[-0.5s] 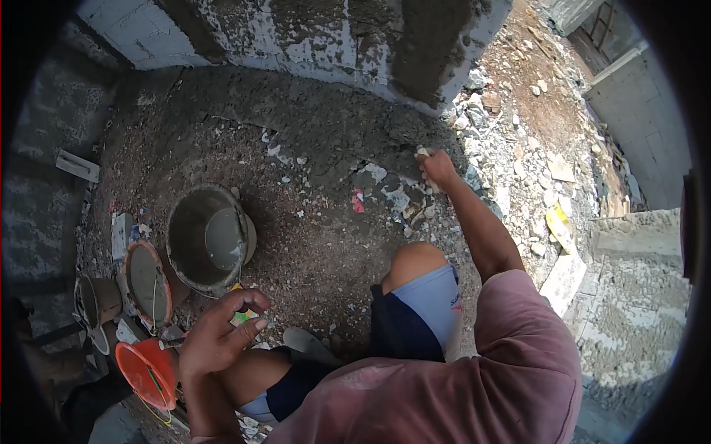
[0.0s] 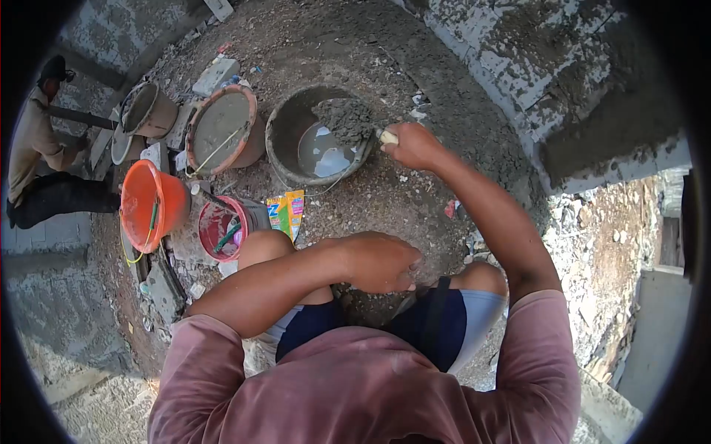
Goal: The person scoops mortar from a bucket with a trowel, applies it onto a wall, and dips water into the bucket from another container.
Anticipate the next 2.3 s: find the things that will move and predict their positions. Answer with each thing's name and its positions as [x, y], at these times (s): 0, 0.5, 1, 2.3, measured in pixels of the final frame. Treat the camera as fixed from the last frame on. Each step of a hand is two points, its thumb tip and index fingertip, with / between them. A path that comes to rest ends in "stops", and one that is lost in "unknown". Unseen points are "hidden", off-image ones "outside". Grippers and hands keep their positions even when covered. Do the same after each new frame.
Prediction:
trowel with pale handle: [359, 125] [524, 246] [492, 177] [472, 145]
left hand: [409, 288]/[407, 267] [355, 290]/[364, 265] [374, 304]/[382, 276] [374, 283]/[376, 256]
right hand: [391, 143]/[395, 137] [513, 259]/[512, 264] [484, 182]/[481, 191] [467, 152]/[467, 159]

